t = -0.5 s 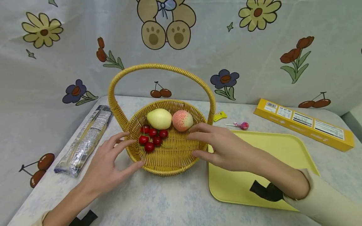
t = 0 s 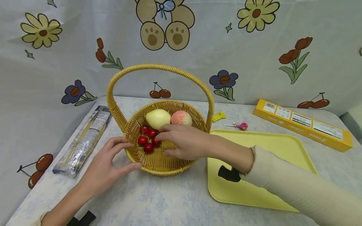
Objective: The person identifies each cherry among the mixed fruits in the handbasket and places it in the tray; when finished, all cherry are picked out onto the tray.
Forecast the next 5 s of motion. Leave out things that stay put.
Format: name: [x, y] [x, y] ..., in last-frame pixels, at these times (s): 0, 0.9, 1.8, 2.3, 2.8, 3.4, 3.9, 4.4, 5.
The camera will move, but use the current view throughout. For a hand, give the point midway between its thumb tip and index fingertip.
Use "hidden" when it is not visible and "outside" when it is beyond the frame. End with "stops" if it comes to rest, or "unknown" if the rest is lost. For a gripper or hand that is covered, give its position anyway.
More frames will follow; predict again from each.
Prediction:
red cherry: [156, 143] [158, 143] [159, 140] [187, 143] [227, 141] stops
right hand: [162, 149] [157, 151] [158, 148] [183, 148] [226, 146] [229, 147] [228, 145] [221, 146] [178, 143]

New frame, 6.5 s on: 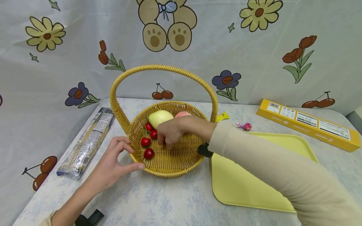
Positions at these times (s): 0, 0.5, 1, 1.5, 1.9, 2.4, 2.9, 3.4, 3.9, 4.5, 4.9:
red cherry: [164, 138] [164, 139] [177, 142] [216, 146] [242, 145] [243, 148] stops
right hand: [171, 149] [163, 142] [176, 150] [214, 151] [241, 151] [242, 150] [243, 149] [235, 150] [205, 152] [160, 152] [153, 157]

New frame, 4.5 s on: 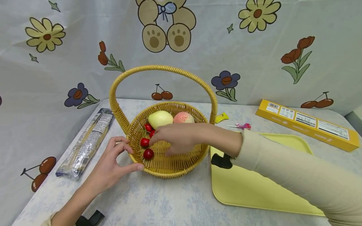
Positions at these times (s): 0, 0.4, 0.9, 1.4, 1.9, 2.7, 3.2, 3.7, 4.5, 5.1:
red cherry: [148, 154] [148, 154] [150, 154] [153, 151] [163, 141] [219, 145] [250, 148] [253, 149] stops
right hand: [159, 152] [152, 157] [153, 161] [155, 160] [159, 147] [217, 150] [249, 151] [253, 152] [255, 149] [239, 150]

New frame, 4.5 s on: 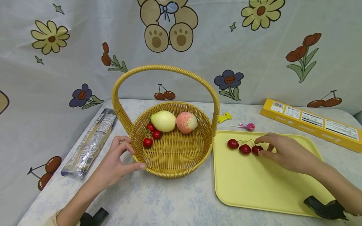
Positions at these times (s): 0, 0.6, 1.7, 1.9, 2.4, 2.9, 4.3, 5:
red cherry: [148, 143] [148, 143] [148, 143] [148, 143] [146, 145] [147, 143] [197, 148] [256, 147]
right hand: [259, 149] [242, 150] [162, 143] [156, 145] [151, 148] [153, 147] [196, 154] [254, 152]

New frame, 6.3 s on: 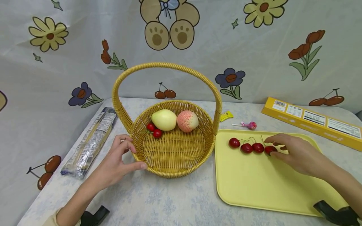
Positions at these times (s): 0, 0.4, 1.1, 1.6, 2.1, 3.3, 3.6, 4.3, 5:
red cherry: [158, 133] [158, 133] [158, 133] [158, 133] [156, 135] [170, 145] [170, 148] [169, 156] [170, 144]
right hand: [271, 149] [256, 151] [197, 146] [162, 140] [156, 140] [163, 141] [172, 149] [173, 158] [170, 148]

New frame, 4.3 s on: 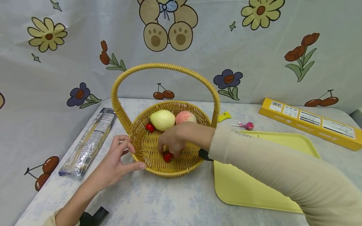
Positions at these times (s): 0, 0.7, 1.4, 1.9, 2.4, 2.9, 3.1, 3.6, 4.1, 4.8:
red cherry: [168, 156] [169, 144] [206, 142] [238, 145] [242, 149] [240, 152] [239, 153] [236, 155] stops
right hand: [172, 158] [168, 148] [204, 148] [237, 151] [241, 154] [238, 157] [238, 159] [239, 156] [233, 148] [177, 138]

